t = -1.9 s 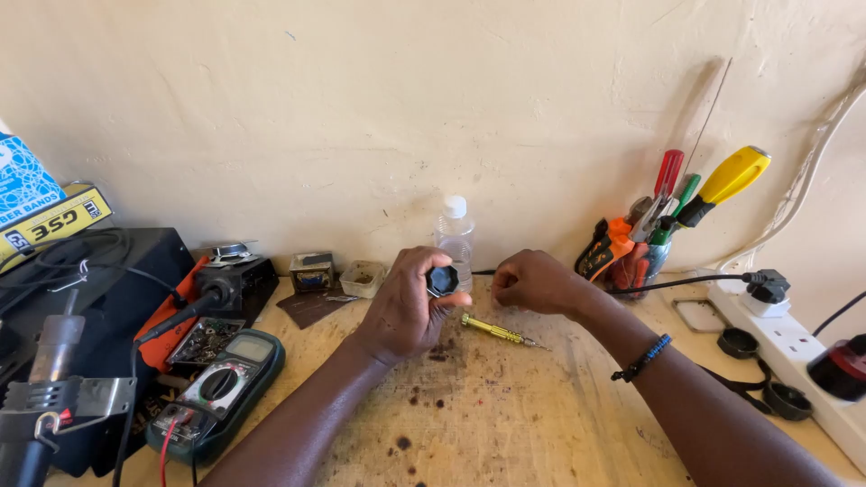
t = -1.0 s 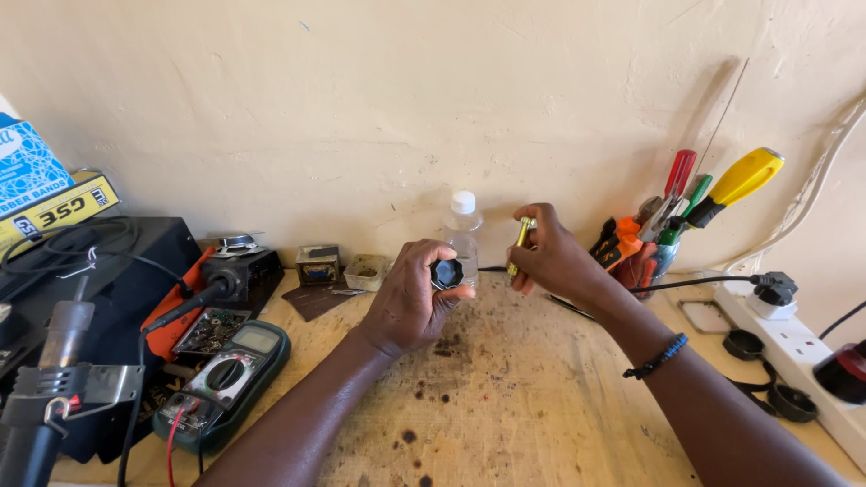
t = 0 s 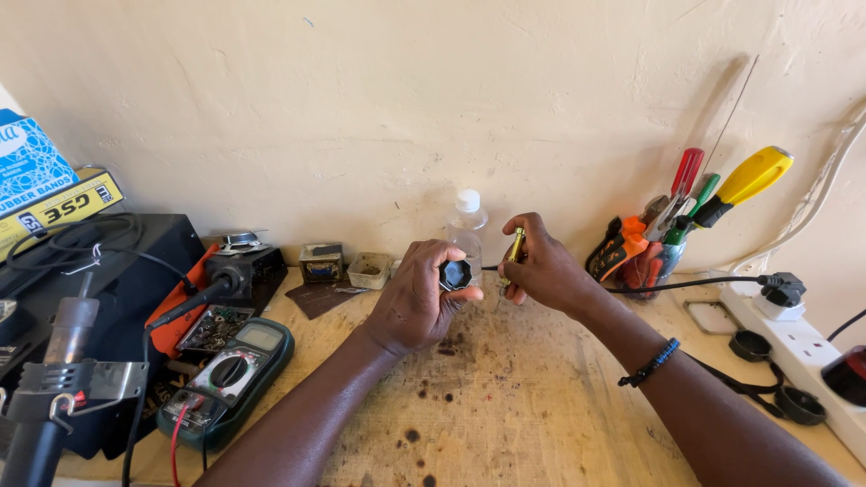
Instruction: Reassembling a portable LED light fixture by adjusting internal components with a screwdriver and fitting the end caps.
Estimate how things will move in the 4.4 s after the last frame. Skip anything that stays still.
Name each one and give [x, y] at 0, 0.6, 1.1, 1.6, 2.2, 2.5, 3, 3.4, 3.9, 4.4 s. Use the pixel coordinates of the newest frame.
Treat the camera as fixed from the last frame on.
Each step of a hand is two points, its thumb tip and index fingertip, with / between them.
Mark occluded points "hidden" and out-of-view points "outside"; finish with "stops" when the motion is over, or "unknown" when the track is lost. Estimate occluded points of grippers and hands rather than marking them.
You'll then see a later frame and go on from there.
white LED light fixture with black end: [455, 275] [455, 275] [456, 275] [450, 269] [444, 262] [445, 262] [445, 262] [441, 261] [443, 266] [437, 272]
small yellow precision screwdriver: [513, 256] [517, 246] [531, 223] [524, 224] [501, 249] [499, 250] [500, 252] [518, 230] [528, 221] [520, 226]
left hand: [477, 292]/[459, 255] [478, 292]/[462, 257] [481, 293]/[464, 256] [470, 281]/[455, 248] [462, 274]/[447, 239] [462, 274]/[448, 241] [461, 273]/[447, 238] [462, 274]/[442, 240] [464, 267]/[461, 245] [457, 266]/[463, 244]
right hand: [508, 273]/[507, 236] [508, 265]/[512, 229] [519, 231]/[539, 188] [508, 237]/[544, 192] [486, 256]/[522, 245] [483, 257]/[516, 248] [484, 259]/[517, 252] [505, 239]/[544, 228] [524, 228]/[554, 214] [521, 234]/[547, 219]

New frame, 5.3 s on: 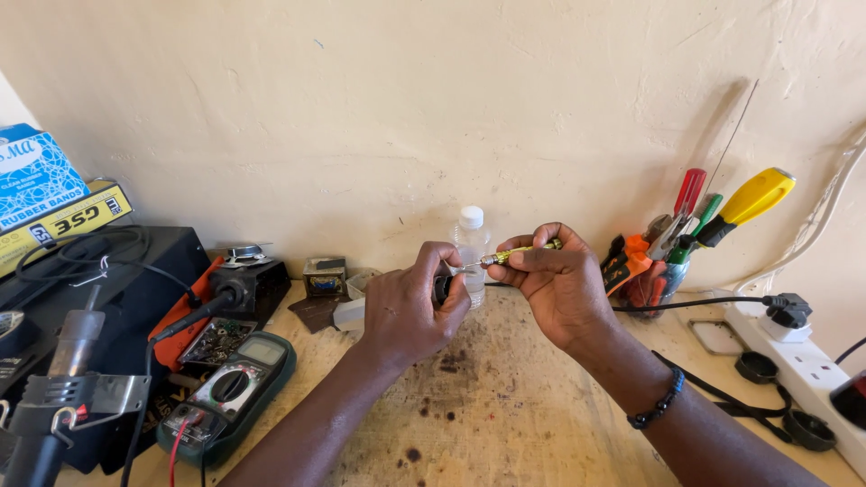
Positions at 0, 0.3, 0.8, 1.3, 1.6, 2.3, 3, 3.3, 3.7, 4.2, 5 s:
small yellow precision screwdriver: [511, 254] [510, 256] [517, 252] [519, 251] [519, 251] [523, 255] [512, 261] [503, 267] [500, 269] [499, 272] [509, 263]
left hand: [458, 280]/[454, 265] [457, 278]/[454, 271] [455, 278]/[454, 270] [456, 278]/[455, 272] [455, 278]/[454, 271] [463, 286]/[449, 265] [466, 283]/[444, 265] [473, 286]/[447, 265] [474, 290]/[446, 267] [476, 290]/[446, 267] [478, 299]/[451, 277]
right hand: [514, 260]/[538, 247] [512, 262]/[536, 248] [514, 258]/[541, 242] [511, 258]/[545, 243] [509, 260]/[543, 245] [508, 260]/[539, 247] [496, 267]/[527, 261] [490, 271]/[516, 266] [489, 273]/[513, 273] [487, 277]/[508, 276] [490, 268]/[509, 256]

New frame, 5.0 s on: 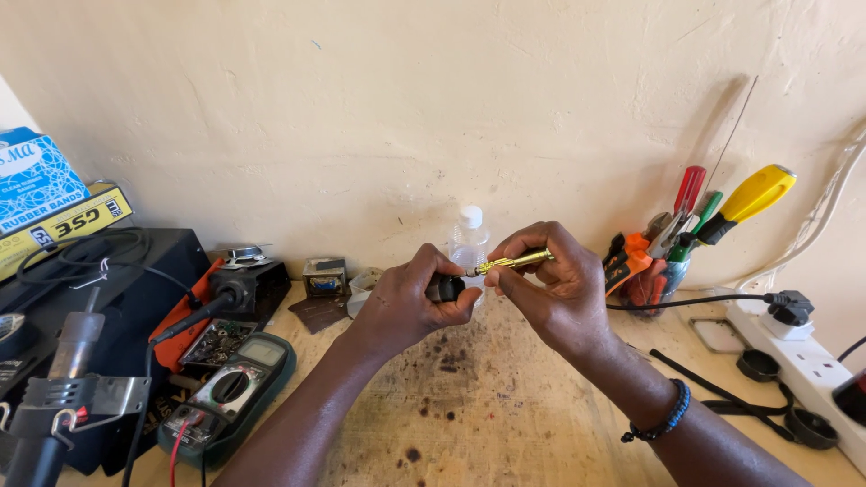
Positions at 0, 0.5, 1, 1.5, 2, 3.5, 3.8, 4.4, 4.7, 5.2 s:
small yellow precision screwdriver: [509, 262] [503, 261] [496, 244] [500, 251] [495, 258] [510, 254] stops
left hand: [478, 299]/[452, 276] [475, 293]/[450, 274] [473, 283]/[447, 267] [477, 288]/[455, 270] [471, 281]/[451, 265] [469, 288]/[444, 269] [461, 287]/[453, 268] stops
right hand: [490, 268]/[509, 256] [495, 258]/[493, 247] [489, 248]/[485, 224] [494, 252]/[485, 230] [486, 258]/[477, 239] [510, 257]/[517, 247] [516, 252]/[521, 240] stops

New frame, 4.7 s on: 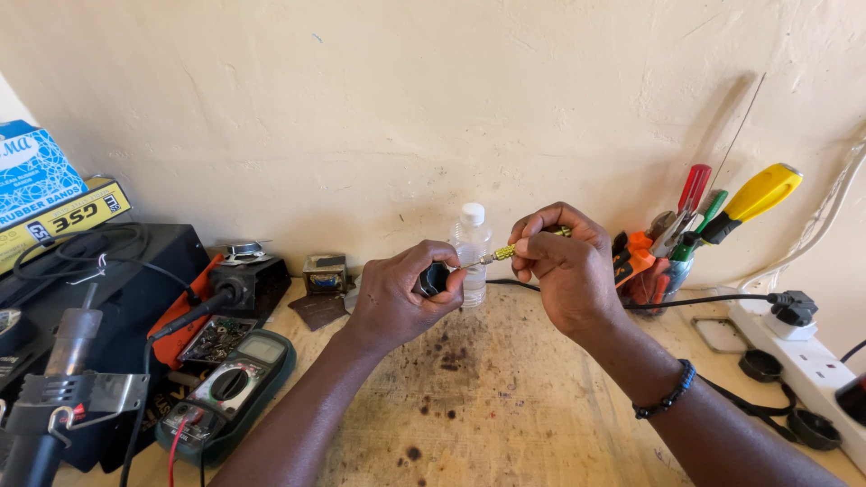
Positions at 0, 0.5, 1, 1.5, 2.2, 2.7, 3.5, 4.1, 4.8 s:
small yellow precision screwdriver: [513, 249] [513, 250] [515, 249] [517, 251] [513, 253] [512, 255] [498, 259] [493, 260] [483, 266]
right hand: [519, 247]/[525, 236] [519, 248]/[526, 238] [516, 251]/[525, 243] [516, 254]/[529, 246] [509, 254]/[518, 247] [507, 253]/[518, 247] [489, 261]/[501, 255] [484, 261]/[497, 257] [476, 265]/[477, 262]

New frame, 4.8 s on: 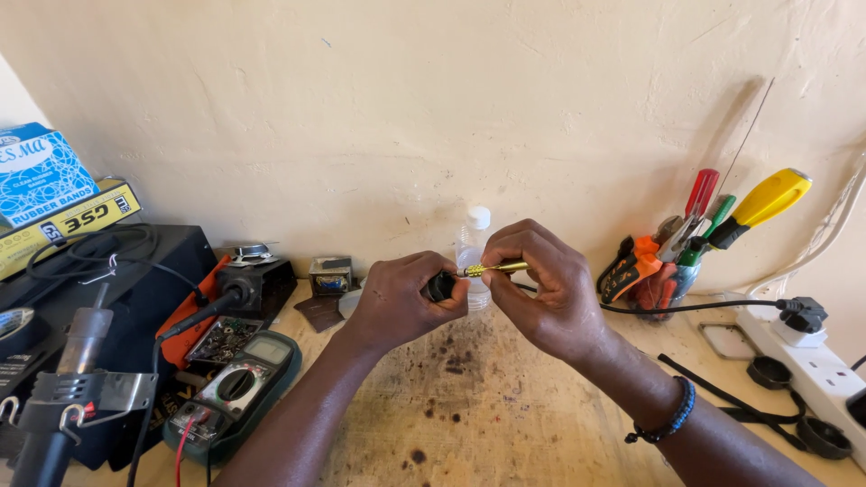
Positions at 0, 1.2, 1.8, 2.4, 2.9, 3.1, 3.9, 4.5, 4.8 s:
white LED light fixture with black end: [438, 285] [442, 288] [439, 284] [437, 279] [441, 280] [441, 278] [449, 274] [437, 264] [447, 271]
small yellow precision screwdriver: [491, 269] [500, 259] [497, 264] [493, 260] [495, 261] [495, 258] [502, 255] stops
left hand: [468, 282]/[459, 269] [469, 286]/[460, 279] [468, 280]/[460, 268] [466, 280]/[457, 268] [468, 280]/[460, 268] [462, 276]/[456, 265] [468, 272]/[463, 262] stops
right hand: [484, 268]/[485, 265] [486, 259]/[487, 239] [481, 263]/[482, 247] [478, 273]/[477, 243] [482, 263]/[478, 250] [478, 273]/[482, 240] [491, 248]/[491, 246] [481, 253]/[478, 246] [486, 258]/[488, 241]

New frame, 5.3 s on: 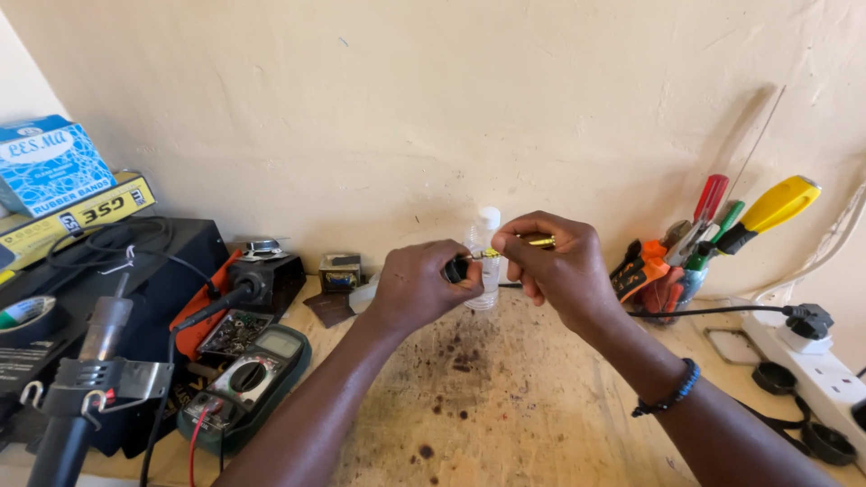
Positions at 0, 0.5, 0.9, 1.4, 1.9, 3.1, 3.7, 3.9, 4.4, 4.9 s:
white LED light fixture with black end: [456, 269] [440, 283] [430, 294] [428, 298] [420, 301] [416, 299] [420, 297] [416, 297] [414, 299] [420, 303]
small yellow precision screwdriver: [513, 248] [500, 276] [496, 300] [496, 295] [500, 301] [476, 296] [505, 302] [497, 293] [477, 298] [514, 303]
left hand: [477, 270]/[471, 258] [487, 288]/[461, 273] [476, 298]/[460, 288] [473, 297]/[463, 289] [468, 309]/[461, 296] [466, 304]/[457, 299] [470, 304]/[458, 295] [467, 305]/[455, 293] [463, 311]/[456, 294] [471, 313]/[457, 308]
right hand: [499, 242]/[500, 243] [501, 278]/[489, 269] [471, 298]/[475, 292] [478, 296]/[474, 298] [482, 317]/[488, 294] [485, 298]/[495, 310] [495, 293]/[487, 297] [487, 308]/[490, 291] [488, 297]/[493, 308] [500, 299]/[499, 303]

